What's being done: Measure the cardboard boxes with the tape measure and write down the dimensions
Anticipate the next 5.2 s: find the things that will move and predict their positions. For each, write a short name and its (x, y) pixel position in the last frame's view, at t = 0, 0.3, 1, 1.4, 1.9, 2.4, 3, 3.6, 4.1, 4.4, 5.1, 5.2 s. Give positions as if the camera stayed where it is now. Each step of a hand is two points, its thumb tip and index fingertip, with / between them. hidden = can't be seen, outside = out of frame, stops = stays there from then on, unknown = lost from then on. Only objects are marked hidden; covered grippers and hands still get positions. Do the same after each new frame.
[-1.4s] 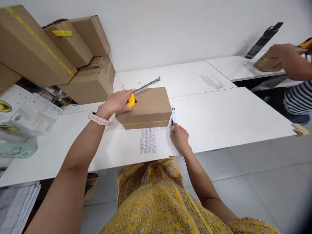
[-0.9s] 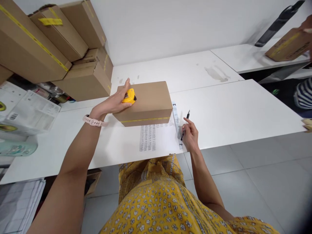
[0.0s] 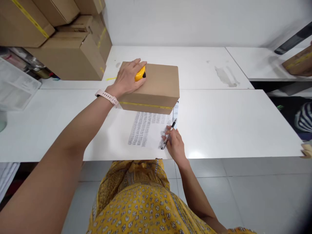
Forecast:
black and clear pen: (169, 135) (169, 135) (177, 139) (175, 134) (184, 124) (192, 128) (172, 123) stops
left hand: (145, 79)/(145, 63) (147, 79)/(148, 64) (146, 110)/(154, 100) (149, 140)/(151, 122) (152, 141)/(151, 125) (149, 136)/(151, 134) (148, 138)/(151, 134) stops
right hand: (165, 137)/(164, 135) (166, 138)/(164, 136) (170, 137)/(172, 134) (162, 125)/(164, 127) (171, 118)/(172, 125) (177, 119)/(179, 121) (155, 124)/(159, 126) stops

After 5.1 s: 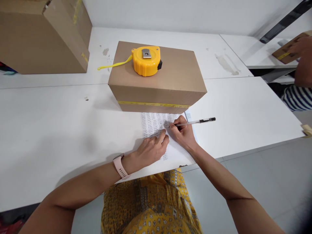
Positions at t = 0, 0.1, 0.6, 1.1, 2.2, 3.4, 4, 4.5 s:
black and clear pen: (193, 122) (192, 123) (191, 123) (192, 122) (193, 121) (194, 121) (182, 140) (182, 140)
left hand: (163, 143)/(165, 137) (163, 143)/(165, 137) (163, 143)/(165, 137) (163, 143)/(165, 137) (163, 142)/(165, 137) (163, 143)/(165, 137) (162, 137)/(165, 132) (160, 61)/(148, 38)
right hand: (170, 125)/(176, 128) (170, 125)/(176, 128) (170, 125)/(176, 128) (171, 124)/(176, 127) (172, 125)/(177, 127) (174, 123)/(178, 126) (195, 129)/(184, 118) (193, 126)/(185, 119)

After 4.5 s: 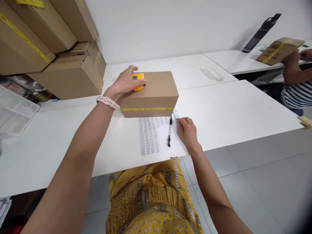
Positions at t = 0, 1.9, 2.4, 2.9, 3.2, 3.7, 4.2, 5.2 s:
yellow tape measure: (138, 81) (87, 87) (102, 83) (101, 83) (96, 83) (142, 151) (151, 145) (147, 117)
left hand: (145, 81)/(137, 70) (95, 78)/(92, 81) (112, 75)/(110, 79) (113, 75)/(110, 79) (108, 78)/(109, 85) (136, 137)/(150, 138) (147, 130)/(153, 128) (146, 106)/(151, 103)
right hand: (182, 124)/(175, 120) (170, 78)/(174, 85) (166, 78)/(167, 85) unknown

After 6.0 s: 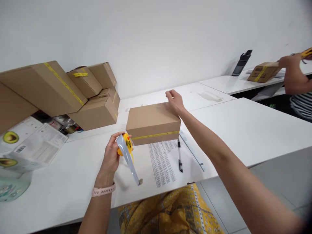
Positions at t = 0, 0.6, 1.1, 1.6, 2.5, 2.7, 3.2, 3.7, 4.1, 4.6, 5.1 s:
brown cardboard box with yellow tape: (154, 123) (153, 121) (154, 125) (144, 132) (147, 123) (148, 120) (149, 123) (149, 126) (149, 125) (149, 124) (148, 137)
yellow tape measure: (125, 144) (118, 136) (140, 161) (151, 161) (109, 147) (111, 140) (152, 165) (151, 166) (153, 169) (156, 168) (117, 176)
left hand: (125, 140)/(124, 133) (115, 129)/(121, 127) (136, 145)/(144, 146) (148, 147)/(154, 150) (107, 135)/(114, 135) (109, 128)/(116, 130) (154, 147)/(160, 157) (152, 147)/(160, 161) (155, 152)/(156, 156) (157, 154)/(156, 155) (114, 167)/(115, 161)
right hand: (168, 93)/(166, 96) (175, 108)/(176, 103) (170, 106)/(172, 101) (161, 117)/(160, 115) (166, 108)/(168, 103) (164, 104)/(167, 101) (164, 107)/(158, 105) (160, 111)/(146, 104) (155, 110)/(145, 106) (154, 110)/(145, 105) (158, 135)/(154, 126)

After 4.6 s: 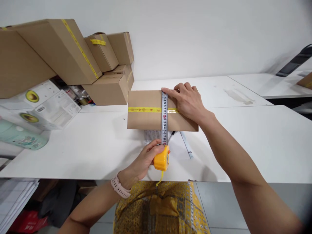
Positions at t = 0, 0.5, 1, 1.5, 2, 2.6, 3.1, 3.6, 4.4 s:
brown cardboard box with yellow tape: (162, 111) (160, 125) (163, 127) (163, 127) (163, 127) (162, 125) (161, 121) (157, 120) (148, 116)
yellow tape measure: (161, 158) (122, 155) (153, 193) (153, 194) (161, 193) (153, 120) (152, 120) (148, 120) (128, 120)
white notepad with blue edge and handwritten numbers: (169, 144) (169, 144) (169, 144) (169, 144) (169, 144) (166, 157) (167, 154) (165, 151) (165, 151)
left hand: (166, 145)/(163, 145) (120, 146)/(121, 141) (161, 186)/(162, 179) (161, 191)/(161, 182) (160, 209)/(159, 164) (157, 126)/(160, 121) (159, 139)/(160, 119) (156, 135)/(154, 117) (140, 132)/(133, 117)
right hand: (172, 96)/(163, 89) (171, 125)/(168, 115) (191, 163)/(204, 130) (219, 196)/(218, 170) (175, 188)/(171, 176) (169, 165)/(167, 157) (170, 162)/(167, 156) (184, 145)/(182, 144) unknown

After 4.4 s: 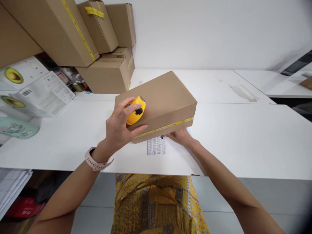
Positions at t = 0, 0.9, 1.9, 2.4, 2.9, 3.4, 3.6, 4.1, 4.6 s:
brown cardboard box with yellow tape: (156, 107) (160, 112) (172, 104) stops
yellow tape measure: (136, 110) (147, 112) (166, 104) stops
black and clear pen: hidden (194, 152) (210, 170) (241, 153) (209, 142) (209, 140) (210, 140) (210, 142) (209, 142)
white notepad with blue edge and handwritten numbers: (169, 145) (171, 145) (178, 149) (183, 150) stops
left hand: (147, 124)/(141, 106) (156, 124)/(155, 109) (178, 128)/(186, 121) (181, 166)/(181, 144) (182, 163)/(181, 147) (183, 163)/(182, 148) stops

